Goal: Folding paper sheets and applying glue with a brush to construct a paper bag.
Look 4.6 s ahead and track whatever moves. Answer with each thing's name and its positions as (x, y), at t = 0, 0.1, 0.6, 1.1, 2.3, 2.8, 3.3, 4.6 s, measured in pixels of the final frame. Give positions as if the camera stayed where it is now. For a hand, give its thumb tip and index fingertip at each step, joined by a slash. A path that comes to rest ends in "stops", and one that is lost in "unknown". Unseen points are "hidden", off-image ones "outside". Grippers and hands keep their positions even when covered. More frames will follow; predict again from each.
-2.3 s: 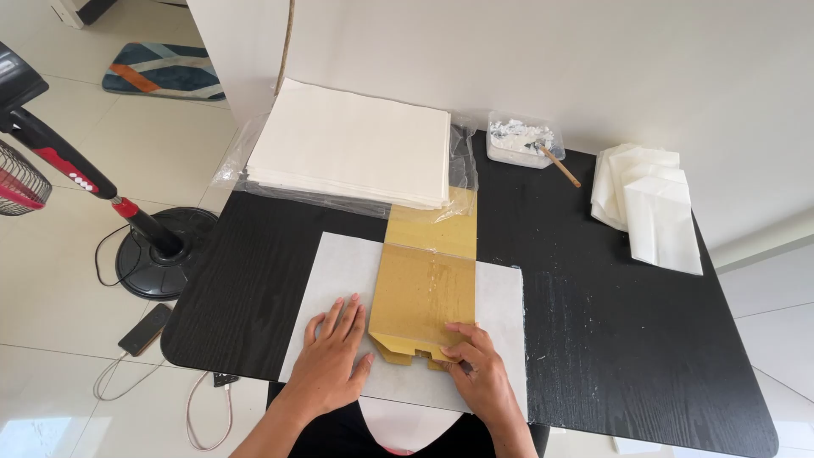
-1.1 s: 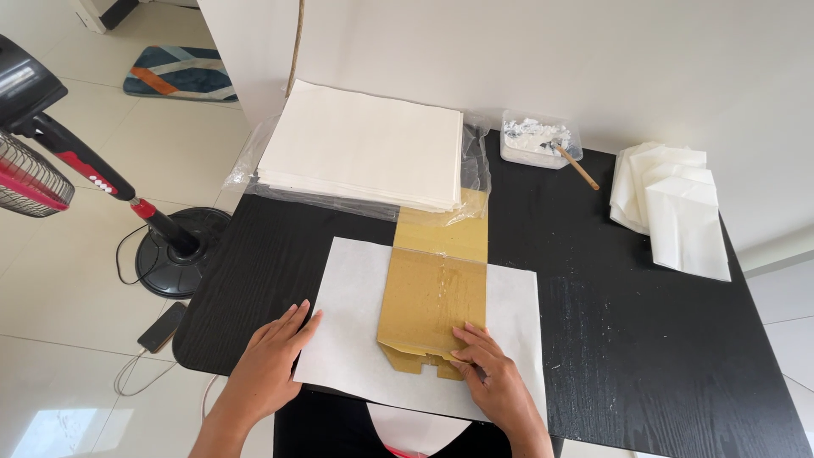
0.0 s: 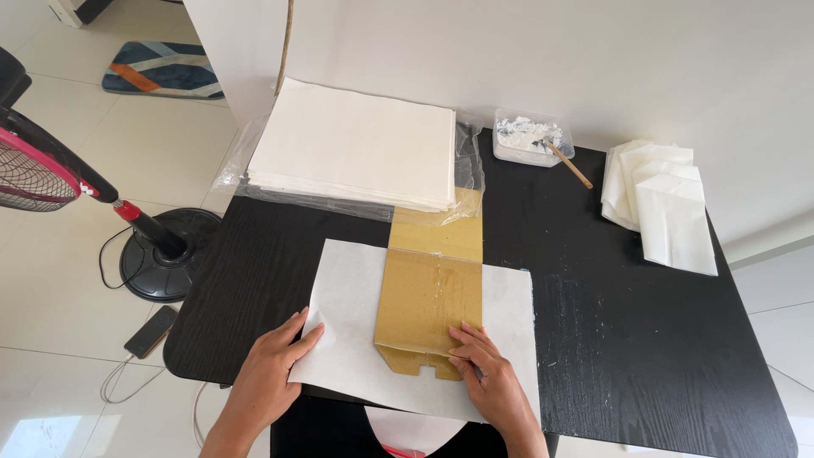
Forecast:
white paper sheet: (420, 333) (421, 332) (422, 334) (437, 333) stops
left hand: (284, 378)/(320, 324) (293, 378)/(324, 325) (341, 278)/(348, 292) (426, 283)/(415, 304) (431, 304)/(427, 266) (411, 408)/(406, 338) (407, 334)/(411, 287) (441, 338)/(430, 276)
right hand: (454, 358)/(450, 358) (456, 358)/(450, 358) (441, 375)/(446, 363) (439, 377)/(444, 363) (434, 341)/(452, 335) (433, 339)/(456, 336) (435, 342)/(458, 339) (465, 292)/(495, 262)

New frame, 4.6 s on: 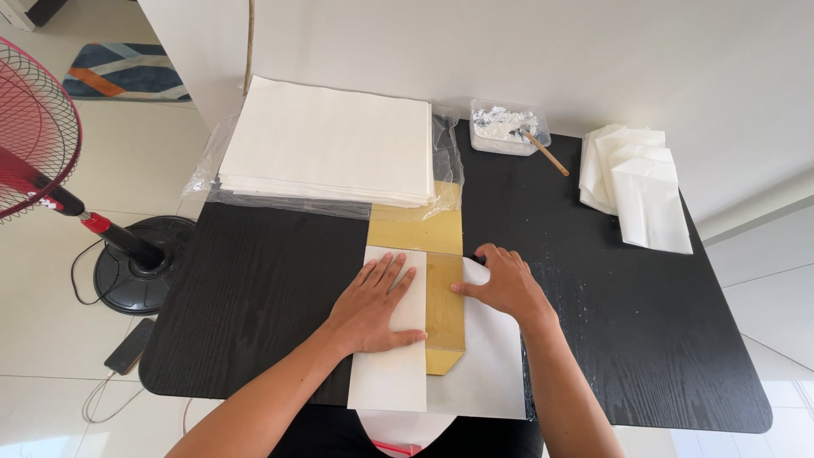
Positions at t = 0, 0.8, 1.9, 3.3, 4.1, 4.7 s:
left hand: (427, 338)/(413, 275) (431, 349)/(415, 275) (426, 341)/(424, 272) (416, 316)/(426, 278) (392, 284)/(430, 281) (419, 285)/(417, 240)
right hand: (449, 289)/(478, 257) (436, 289)/(438, 311) (456, 335)/(452, 308) (459, 393)/(464, 319) (363, 406)/(353, 359) (446, 398)/(440, 366)

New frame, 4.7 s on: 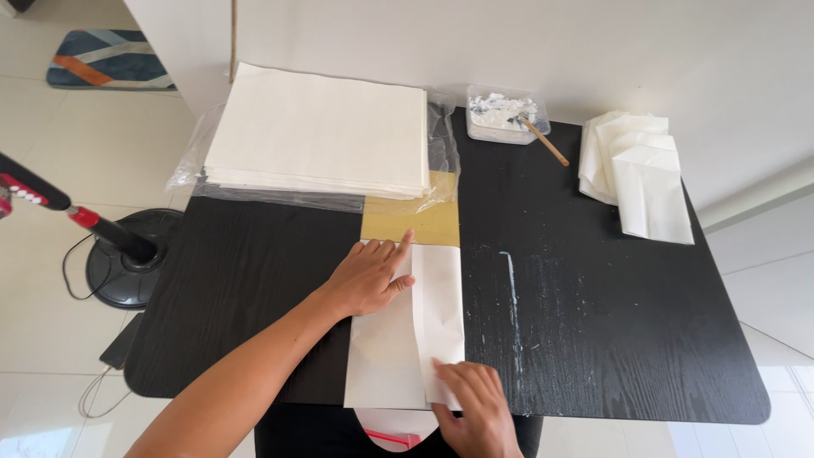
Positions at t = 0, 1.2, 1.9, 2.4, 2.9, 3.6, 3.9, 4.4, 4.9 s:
white paper sheet: (407, 323) (442, 330) (439, 320) (432, 283) (434, 321) stops
wooden glue brush: (546, 142) (546, 142) (546, 142) (546, 140) (568, 126) (534, 123) (551, 120) (665, 184) (645, 302)
left hand: (414, 280)/(412, 233) (504, 326)/(515, 302) (503, 330)/(506, 300) (494, 325)/(509, 298) (483, 306)/(504, 294) (482, 298)/(498, 281) (482, 302)/(499, 285) (502, 314)/(502, 277) (502, 320)/(502, 286)
right hand: (441, 395)/(436, 363) (505, 355)/(514, 323) (590, 280)/(617, 260) (545, 142)/(553, 126) (569, 117)/(564, 113) (537, 117)/(533, 113) (556, 114)/(551, 110) (672, 161)/(662, 174) (609, 278)/(599, 278)

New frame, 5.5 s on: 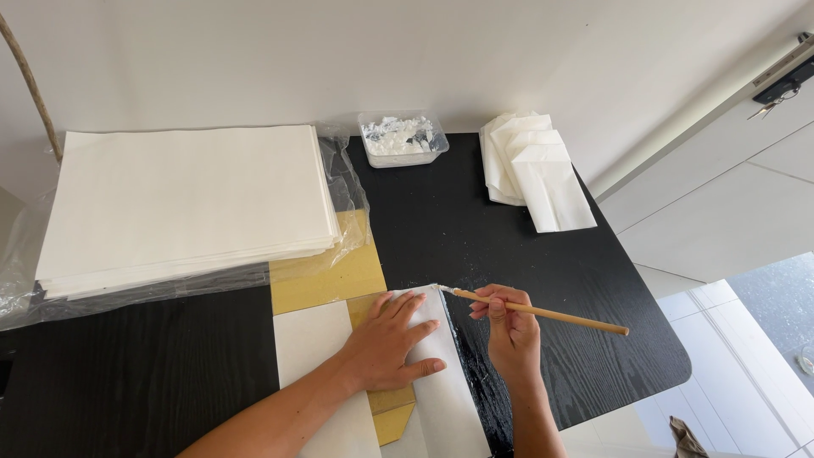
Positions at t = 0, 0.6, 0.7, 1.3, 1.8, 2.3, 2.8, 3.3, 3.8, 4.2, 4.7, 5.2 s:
wooden glue brush: (532, 309) (529, 310) (526, 310) (523, 313) (531, 311) (536, 325) (552, 312) (534, 313) (522, 311) (530, 319) (548, 346) (543, 335)
left hand: (445, 363)/(439, 326) (445, 361)/(440, 327) (445, 361)/(441, 326) (446, 361)/(442, 327) (445, 360)/(440, 325) (445, 362)/(442, 323) (444, 362)/(439, 325) (445, 360)/(426, 321) stops
right hand: (494, 302)/(486, 299) (491, 301)/(484, 299) (491, 303)/(482, 303) (491, 303)/(481, 304) (497, 301)/(487, 300) (501, 319)/(487, 322) (507, 295)/(508, 298) (495, 308)/(490, 313) (483, 298)/(480, 296) (491, 316)/(484, 319) (507, 345)/(503, 350) (501, 314)/(500, 313)

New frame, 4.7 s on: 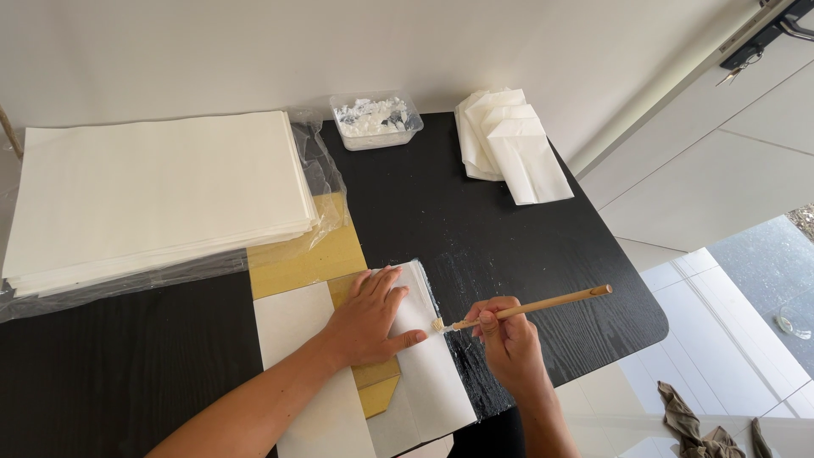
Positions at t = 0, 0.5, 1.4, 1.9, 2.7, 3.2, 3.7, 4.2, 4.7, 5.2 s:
wooden glue brush: (521, 309) (516, 298) (520, 302) (520, 308) (522, 316) (544, 304) (501, 269) (516, 293) (542, 276) (445, 100)
right hand: (484, 313)/(481, 318) (476, 283)/(476, 282) (475, 307)/(474, 308) (479, 323)/(475, 323) (476, 322)/(482, 324) (488, 298)/(489, 295) (458, 275)/(460, 271) (482, 313)/(477, 317) (487, 292)/(494, 293) (402, 103)/(409, 104)

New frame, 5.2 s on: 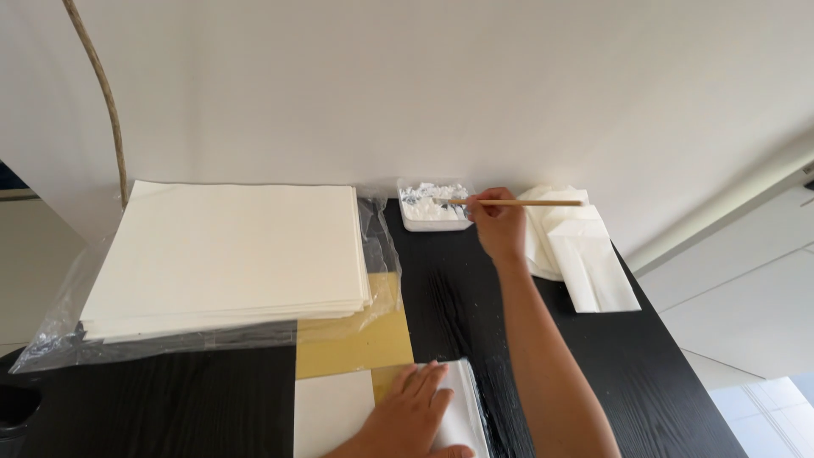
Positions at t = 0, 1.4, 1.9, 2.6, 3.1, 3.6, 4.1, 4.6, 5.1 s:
wooden glue brush: (513, 202) outside outside outside outside outside outside outside outside
left hand: (471, 452)/(444, 395) (465, 453)/(451, 393) (463, 452)/(451, 393) (466, 451)/(451, 399) (461, 442)/(451, 398) stops
right hand: (470, 200)/(477, 202) outside outside outside outside outside outside outside outside

